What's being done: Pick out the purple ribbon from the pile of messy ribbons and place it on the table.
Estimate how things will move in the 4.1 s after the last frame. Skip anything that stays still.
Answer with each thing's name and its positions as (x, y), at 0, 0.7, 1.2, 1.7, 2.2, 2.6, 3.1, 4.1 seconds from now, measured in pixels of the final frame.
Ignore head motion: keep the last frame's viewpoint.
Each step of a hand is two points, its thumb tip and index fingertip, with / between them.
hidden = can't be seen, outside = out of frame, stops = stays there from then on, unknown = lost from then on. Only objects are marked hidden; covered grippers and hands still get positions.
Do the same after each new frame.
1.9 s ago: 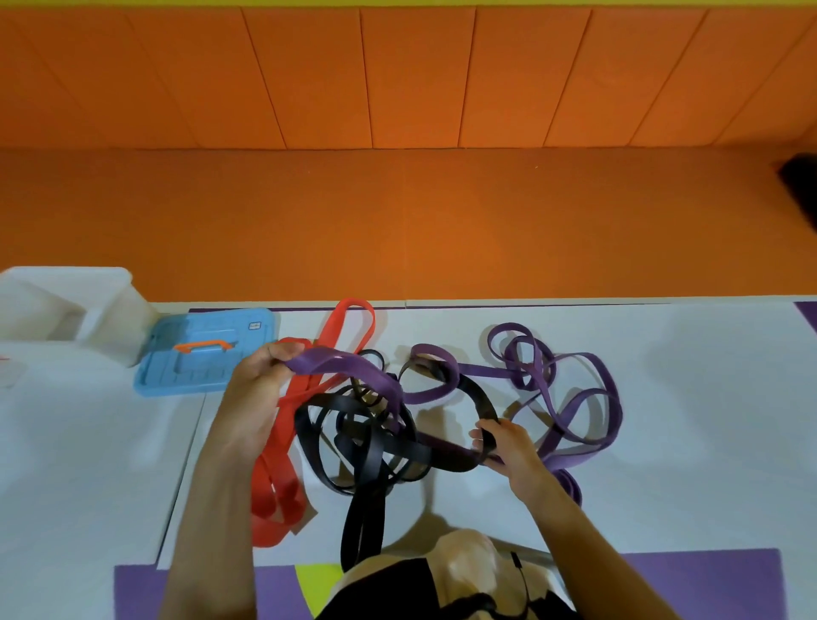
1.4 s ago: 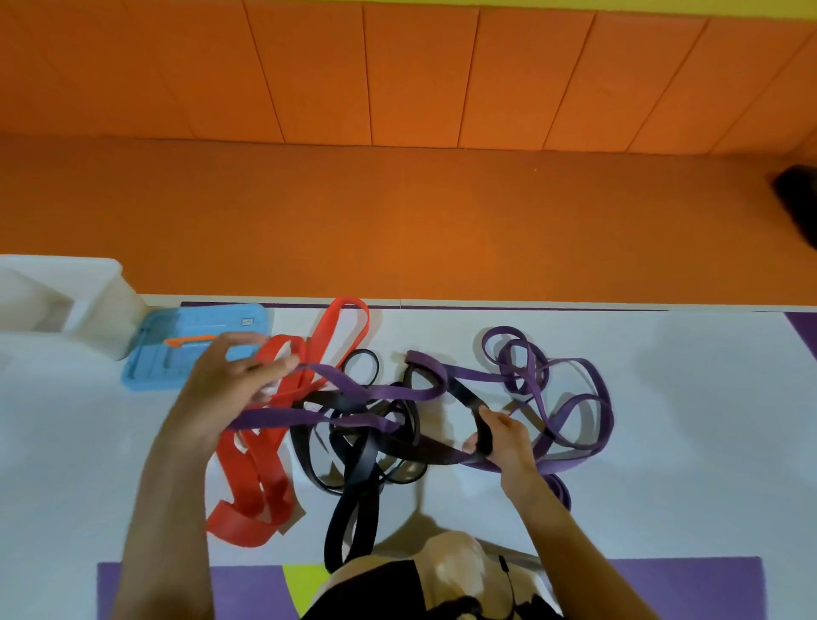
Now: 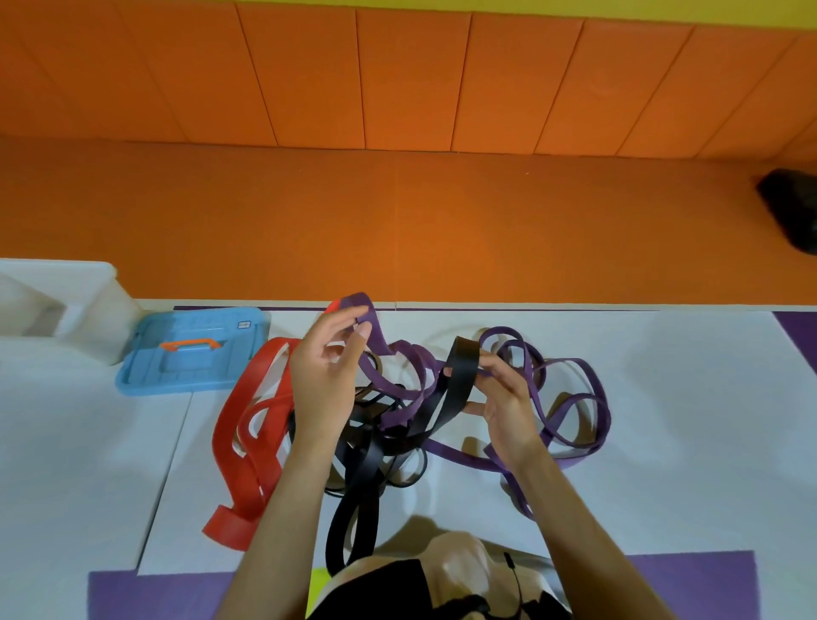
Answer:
purple ribbon bunch: (466, 409) (479, 381) (493, 376) (500, 372) (510, 369) (502, 383) (498, 397) (477, 404)
black ribbon bunch: (373, 447) (376, 450) (380, 451) (378, 466) (380, 468) (393, 460) (382, 451) (367, 455)
left hand: (364, 323)/(367, 310) (305, 317)/(313, 305) (345, 319)/(350, 294) (390, 342)/(384, 298) (408, 351)/(401, 295) (383, 409)/(395, 375) (399, 449)/(398, 439) (356, 380)/(342, 356)
right hand: (478, 374)/(462, 367) (508, 381)/(514, 399) (474, 451)/(489, 460) (418, 445)/(409, 442) (428, 409)/(442, 396) (436, 441)/(462, 447) (444, 449)/(444, 438) (480, 416)/(492, 429)

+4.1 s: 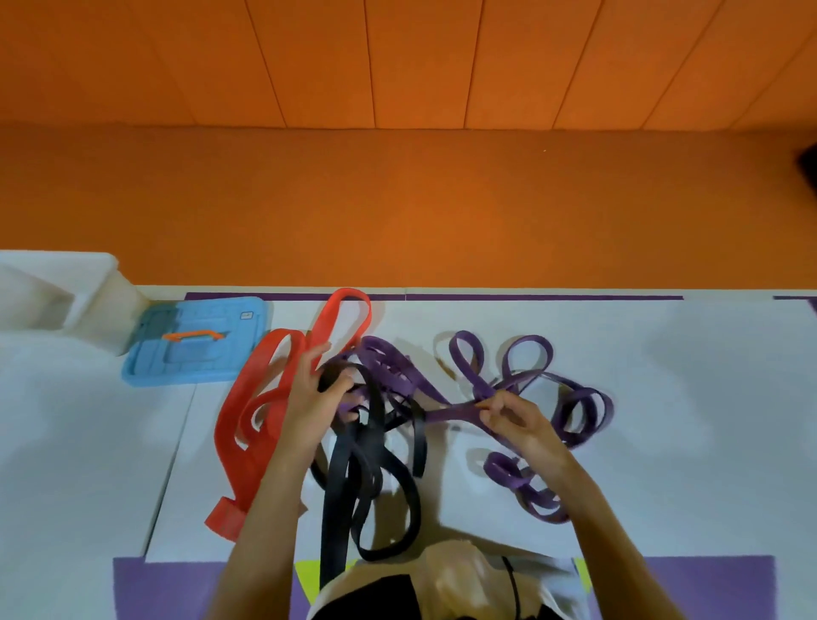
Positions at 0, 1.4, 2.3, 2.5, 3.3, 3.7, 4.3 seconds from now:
purple ribbon bunch: (479, 403) (485, 386) (495, 390) (494, 385) (573, 384) (580, 393) (605, 405)
black ribbon bunch: (363, 454) (367, 446) (377, 445) stops
left hand: (353, 377)/(338, 352) (404, 439)/(378, 433) (369, 396)/(361, 381) (407, 361)/(401, 351) (623, 431)/(614, 414) (530, 369)/(504, 357) (598, 423)/(579, 408)
right hand: (481, 416)/(494, 429) (523, 378)/(540, 393) (513, 462)/(559, 420) (497, 484)/(545, 416) (637, 444)/(652, 417) (646, 451)/(669, 415) (623, 412)/(622, 399)

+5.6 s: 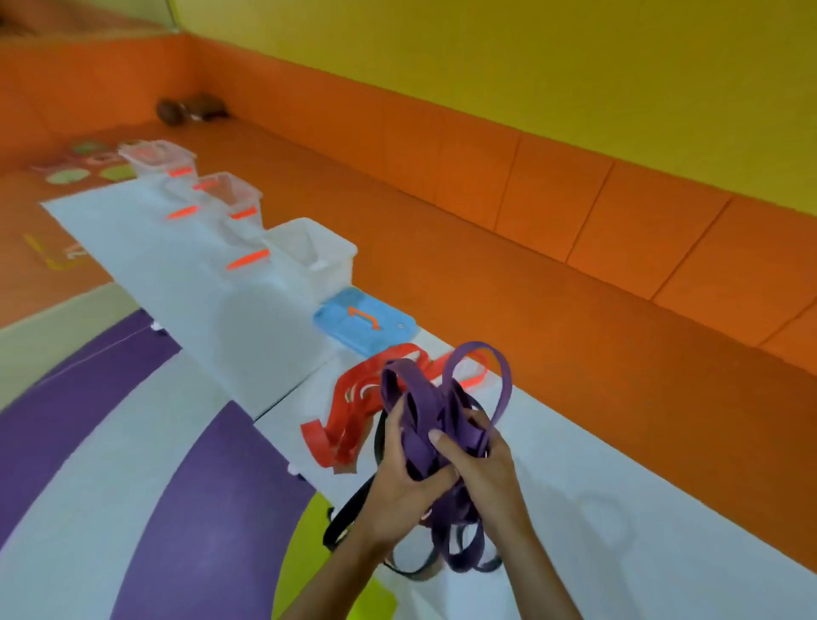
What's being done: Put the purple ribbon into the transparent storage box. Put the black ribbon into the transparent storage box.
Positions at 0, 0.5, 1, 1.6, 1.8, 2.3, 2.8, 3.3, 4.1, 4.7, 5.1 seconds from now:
purple ribbon bunch: (443, 428) (208, 378) (102, 301) (112, 221) (130, 213) (169, 258) (173, 266) (173, 266) (175, 256) stops
left hand: (457, 463)/(421, 393) (162, 399)/(89, 341) (65, 296)/(3, 250) (62, 197)/(34, 162) (86, 189)/(72, 158) (136, 228)/(151, 213) (143, 237)/(164, 225) (141, 245)/(168, 222) (126, 246)/(146, 244) (141, 313)/(146, 315) (233, 349)/(246, 356)
right hand: (433, 437)/(450, 411) (136, 382)/(166, 362) (37, 281)/(71, 276) (52, 191)/(79, 190) (80, 183)/(98, 179) (141, 239)/(164, 243) (156, 241)/(190, 242) (138, 257)/(165, 259) (121, 287)/(146, 288) (127, 356)/(153, 362) (221, 396)/(250, 401)

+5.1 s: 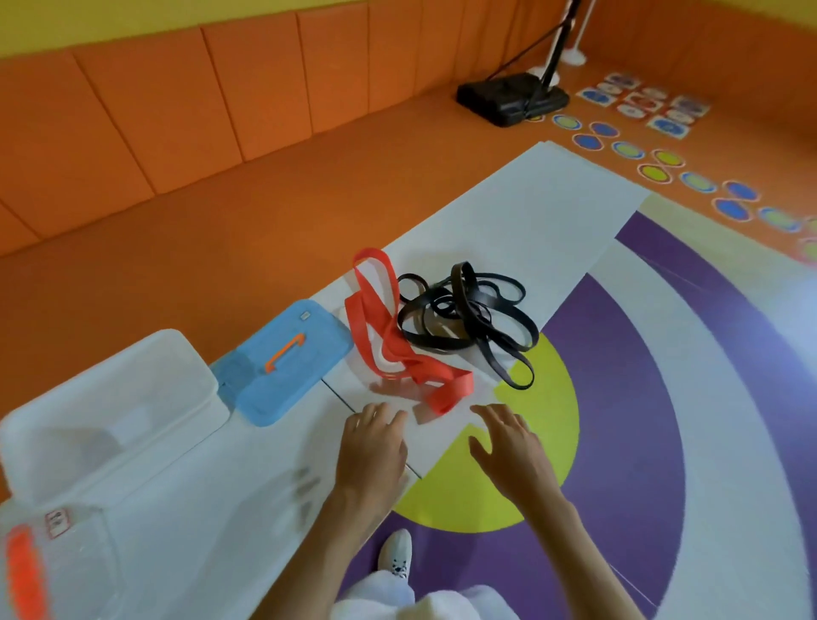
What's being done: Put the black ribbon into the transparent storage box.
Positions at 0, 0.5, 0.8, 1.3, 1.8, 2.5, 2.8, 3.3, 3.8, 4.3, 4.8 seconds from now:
black ribbon bunch: (467, 313) (467, 313) (467, 313) (465, 310) (466, 324) (473, 316) (478, 318) (479, 278) (489, 198) (476, 244) (474, 539)
left hand: (392, 450)/(403, 431) (415, 351)/(419, 335) (430, 326)/(421, 306) (481, 305)/(427, 304) (446, 312)/(433, 322) (482, 314)/(462, 320) (488, 312)/(455, 309) (509, 266)/(469, 253) (513, 186)/(481, 163) (503, 226)/(469, 216) (511, 508)/outside
right hand: (470, 438)/(473, 405) (462, 348)/(473, 292) (478, 321)/(481, 267) (482, 303)/(477, 259) (484, 306)/(478, 285) (506, 313)/(503, 302) (511, 316)/(498, 304) (493, 268)/(479, 258) (501, 184)/(491, 164) (500, 230)/(476, 204) (534, 559)/(468, 544)

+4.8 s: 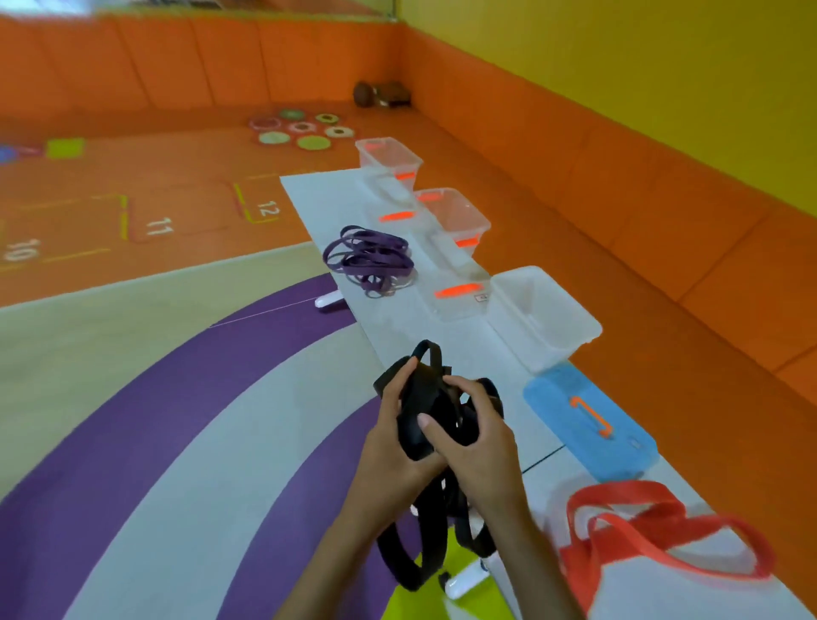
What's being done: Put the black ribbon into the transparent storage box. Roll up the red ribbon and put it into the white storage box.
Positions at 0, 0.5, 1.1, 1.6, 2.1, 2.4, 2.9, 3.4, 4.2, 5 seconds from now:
black ribbon bunch: (434, 422) (331, 305) (301, 203) (302, 152) (328, 161) (333, 187) (332, 192) (332, 188) hidden hidden
left hand: (451, 438)/(412, 360) (335, 307)/(309, 255) (301, 191)/(282, 157) (296, 139)/(290, 110) (321, 150)/(327, 128) (324, 171)/(336, 159) (323, 172)/(337, 163) (306, 178)/(325, 175) (334, 242)/(356, 246) (457, 418)/(490, 433)
right hand: (423, 419)/(445, 379) (315, 284)/(332, 265) (286, 177)/(301, 167) (286, 126)/(301, 118) (318, 138)/(330, 133) (318, 167)/(336, 170) (323, 181)/(338, 183) (323, 177)/(338, 182) (320, 262)/(332, 275) (442, 460)/(456, 477)

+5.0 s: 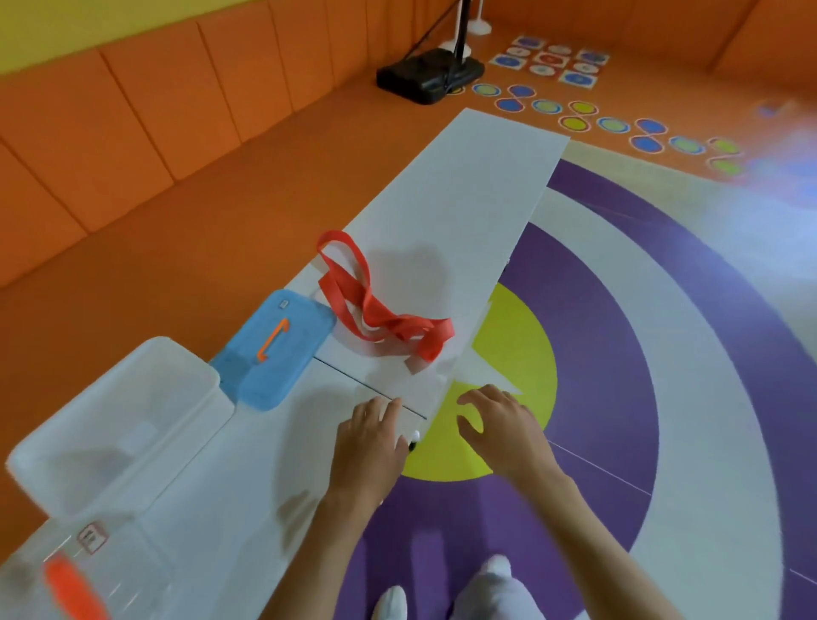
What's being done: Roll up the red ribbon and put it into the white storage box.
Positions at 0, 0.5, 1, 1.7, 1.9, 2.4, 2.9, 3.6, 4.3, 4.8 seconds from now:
red ribbon: (374, 309) (374, 309) (377, 306) (369, 308) (383, 296) (427, 260) (443, 361) (317, 500) (225, 534) (236, 562)
left hand: (401, 429)/(396, 392) (414, 331)/(390, 305) (403, 305)/(356, 302) (386, 307)/(352, 303) (397, 288)/(373, 287) (446, 254)/(418, 229) (469, 348)/(416, 329) (344, 495)/(272, 490) (207, 564)/(177, 527) (236, 595)/(173, 584)
right hand: (460, 416)/(459, 400) (470, 304)/(464, 299) (446, 263)/(439, 263) (442, 241)/(433, 246) (439, 228)/(427, 232) (444, 259)/(406, 237) (442, 333)/(419, 338) (323, 455)/(278, 484) (259, 496)/(239, 496) (289, 510)/(280, 510)

